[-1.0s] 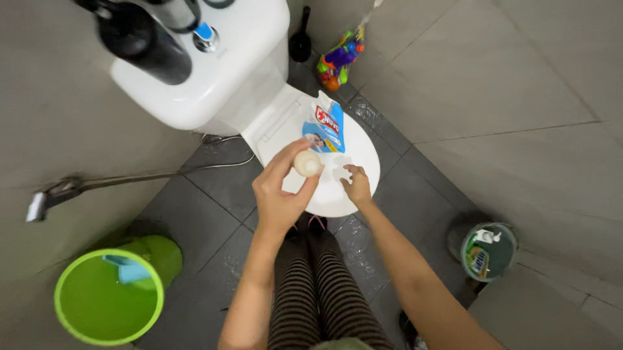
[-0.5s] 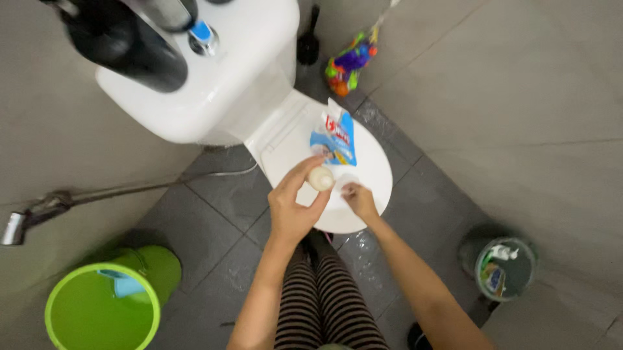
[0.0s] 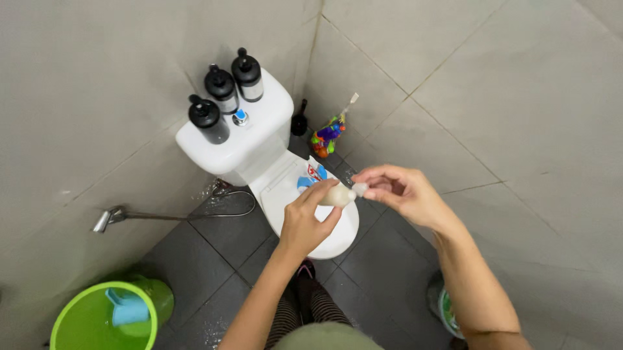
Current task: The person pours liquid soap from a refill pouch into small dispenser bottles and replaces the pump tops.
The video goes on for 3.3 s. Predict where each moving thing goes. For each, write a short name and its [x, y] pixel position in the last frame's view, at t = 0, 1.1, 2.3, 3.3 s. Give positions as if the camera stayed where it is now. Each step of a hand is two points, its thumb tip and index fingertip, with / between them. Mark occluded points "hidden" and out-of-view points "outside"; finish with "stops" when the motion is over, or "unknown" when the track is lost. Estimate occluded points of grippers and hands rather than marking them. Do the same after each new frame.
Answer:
small bottle of cream-colored soap: [336, 196] [343, 199] [333, 181] [398, 199]
small translucent white bottle cap: [360, 189] [361, 173] [348, 167] [421, 188]
left hand: [341, 205]/[335, 181] [359, 214]/[349, 186] [348, 193]/[336, 159] [407, 204]/[404, 178]
right hand: [369, 193]/[359, 177] [372, 194]/[355, 137] [350, 174]/[343, 116] [409, 195]/[435, 155]

